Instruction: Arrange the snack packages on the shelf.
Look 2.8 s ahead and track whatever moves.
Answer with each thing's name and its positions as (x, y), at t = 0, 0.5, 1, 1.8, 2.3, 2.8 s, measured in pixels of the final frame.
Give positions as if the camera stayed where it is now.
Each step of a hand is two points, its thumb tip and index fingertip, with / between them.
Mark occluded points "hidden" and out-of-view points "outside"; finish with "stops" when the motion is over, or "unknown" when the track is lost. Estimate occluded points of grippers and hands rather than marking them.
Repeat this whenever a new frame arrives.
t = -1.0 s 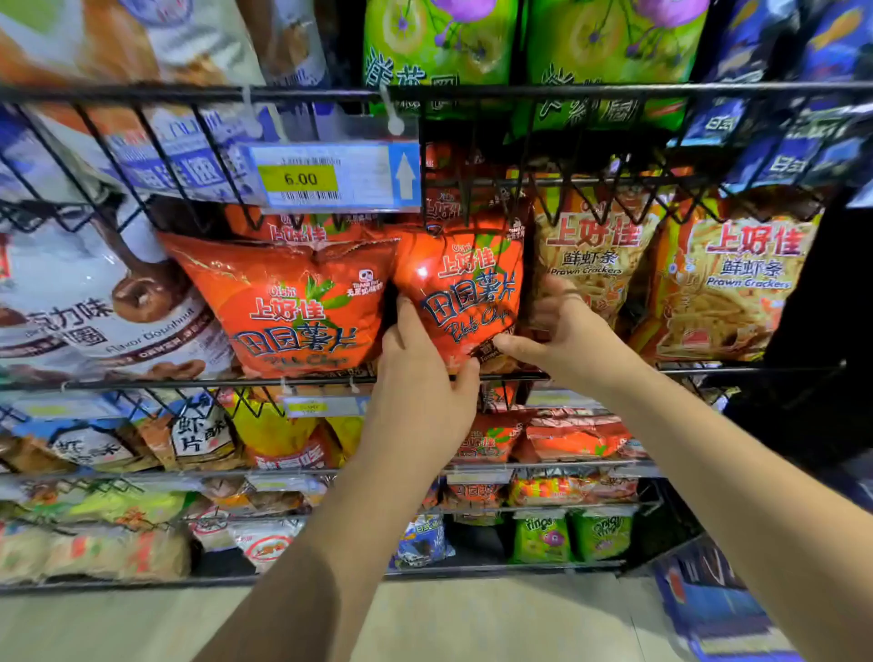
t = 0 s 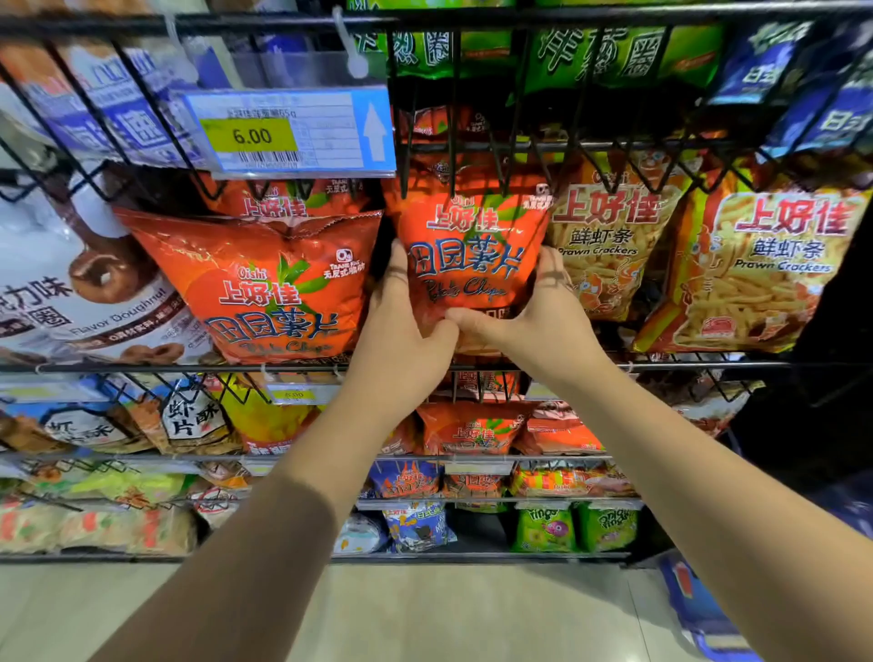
orange potato chip bag: (468, 252) (452, 265) (453, 267) (466, 254) (498, 251) hidden
yellow prawn cracker bag: (604, 239) (604, 239) (604, 239) (605, 237) (652, 223) (652, 223)
left hand: (448, 309)/(391, 233) (450, 325)/(379, 247) (461, 356)/(504, 258) (452, 301)/(503, 211) (437, 393)/(424, 251) unknown
right hand: (450, 313)/(505, 256) (445, 312)/(489, 261) (530, 290)/(563, 246) (570, 278)/(602, 184) (533, 373)/(554, 227) unknown

